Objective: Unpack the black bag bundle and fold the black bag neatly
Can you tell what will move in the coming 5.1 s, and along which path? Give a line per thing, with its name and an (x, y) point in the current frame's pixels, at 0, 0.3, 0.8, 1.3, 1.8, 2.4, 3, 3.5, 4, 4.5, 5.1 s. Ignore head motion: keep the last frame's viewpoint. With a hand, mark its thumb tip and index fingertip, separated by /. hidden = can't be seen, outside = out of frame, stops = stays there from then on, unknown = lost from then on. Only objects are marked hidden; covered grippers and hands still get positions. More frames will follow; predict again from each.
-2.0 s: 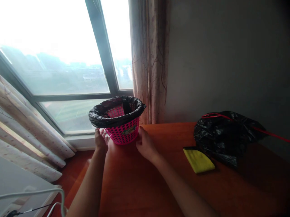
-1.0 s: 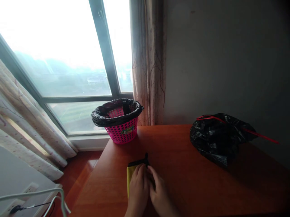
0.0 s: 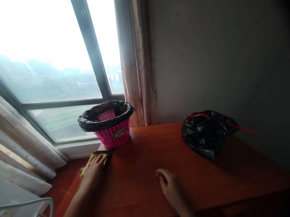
black plastic bag with red drawstring: (207, 133) (207, 133) (203, 134) (187, 145) (166, 160) (162, 162) (163, 162) (161, 161) (163, 163) stops
left hand: (99, 167)/(107, 157) (106, 162)/(108, 155) (148, 175)/(153, 174) (149, 177)/(155, 177) (158, 160)/(165, 155) (161, 136)/(163, 135) (162, 137)/(166, 135) (146, 134)/(150, 133) (162, 132)/(167, 128) (168, 139)/(171, 136) (164, 136)/(165, 138)
right hand: (161, 176)/(155, 173) (168, 167)/(165, 162) (212, 116)/(214, 113) unknown

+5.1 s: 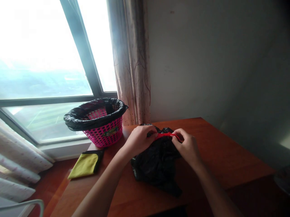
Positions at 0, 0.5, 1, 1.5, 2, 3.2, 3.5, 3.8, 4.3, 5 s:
left hand: (156, 135)/(157, 136) (158, 143)/(154, 142) (147, 130)/(143, 136) (131, 130)/(131, 129) (146, 140)/(149, 139) (141, 182)/(147, 185) (146, 176)/(143, 184) (143, 174)/(143, 177) (142, 166)/(138, 168) (109, 165)/(112, 153)
right hand: (174, 137)/(173, 137) (177, 133)/(178, 133) (183, 135)/(183, 128) (195, 133)/(195, 123) (208, 140)/(204, 133) (176, 160)/(170, 165) (175, 166)/(169, 173) (176, 163)/(170, 171) (174, 168)/(164, 157) (191, 151)/(187, 135)

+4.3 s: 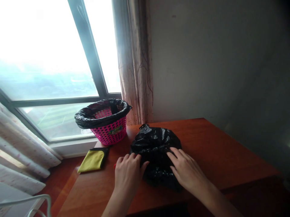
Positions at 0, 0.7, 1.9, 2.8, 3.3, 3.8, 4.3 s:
black plastic bag with red drawstring: (157, 155) (156, 153) (158, 160) (166, 162) (166, 160) (165, 161) (166, 154)
crumpled dark gray garment: hidden hidden hidden (159, 142) (152, 145) (165, 131) (144, 93)
left hand: (145, 162)/(141, 164) (115, 160)/(117, 149) (166, 197)/(163, 178) (152, 153)/(152, 139) (140, 144)/(142, 137) (138, 143)/(138, 137) (135, 141)/(135, 136)
right hand: (175, 164)/(166, 154) (193, 150)/(188, 135) unknown

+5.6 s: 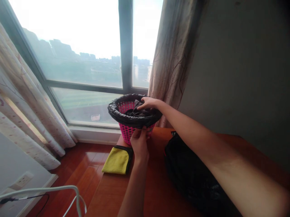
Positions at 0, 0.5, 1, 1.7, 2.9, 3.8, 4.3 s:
black plastic bag with red drawstring: (193, 175) (193, 175) (193, 175) (204, 174) (203, 166) (185, 156) (194, 159)
left hand: (146, 126)/(145, 127) (147, 129)/(146, 131) (162, 145)/(162, 145) (178, 152)/(175, 151) (181, 152)/(177, 149) (182, 167)/(174, 160) (185, 181)/(177, 168)
right hand: (138, 110)/(140, 105) (182, 113)/(178, 110) (242, 170)/(239, 166) (245, 171)/(240, 166) (193, 168)/(185, 166) (231, 208)/(224, 206) (247, 207)/(237, 199)

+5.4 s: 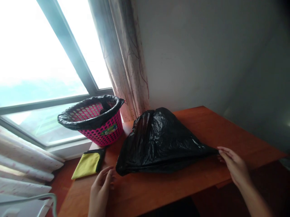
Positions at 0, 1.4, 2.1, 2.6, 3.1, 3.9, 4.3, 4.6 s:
black plastic bag with red drawstring: (161, 143) (157, 148) (157, 148) (166, 156) (164, 154) (170, 171) (170, 174) (170, 171)
left hand: (113, 172)/(114, 168) (106, 177)/(108, 173) (114, 177)/(111, 171) (124, 167)/(124, 160) (141, 136)/(142, 130) (147, 140)/(149, 134) (146, 138)/(145, 135) (135, 134)/(135, 133)
right hand: (219, 151)/(218, 148) (217, 152)/(215, 149) (218, 152)/(217, 149) (223, 150)/(223, 150) (173, 116)/(172, 116) (173, 131)/(171, 135) (172, 137)/(171, 138) (183, 132)/(182, 130)

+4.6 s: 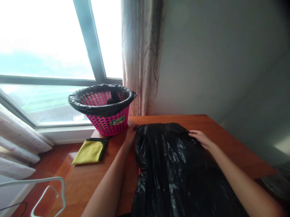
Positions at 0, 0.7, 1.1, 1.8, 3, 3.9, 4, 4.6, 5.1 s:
black plastic bag with red drawstring: (174, 170) (180, 171) (181, 170) (178, 171) (185, 165) (191, 164) (191, 165) (189, 164) (183, 159)
left hand: (142, 129)/(142, 128) (132, 123)/(135, 126) (139, 128)/(137, 126) (137, 129)/(137, 125) (142, 128)/(140, 127) (145, 133)/(143, 125) (144, 133)/(142, 124) (142, 129)/(139, 124) (143, 131)/(141, 125)
right hand: (188, 135)/(186, 133) (202, 133)/(202, 133) (196, 128)/(194, 128) (202, 126)/(201, 126) (203, 116)/(204, 115) (162, 185)/(155, 172) (163, 181)/(157, 172) (154, 190)/(148, 175) (148, 171)/(145, 158)

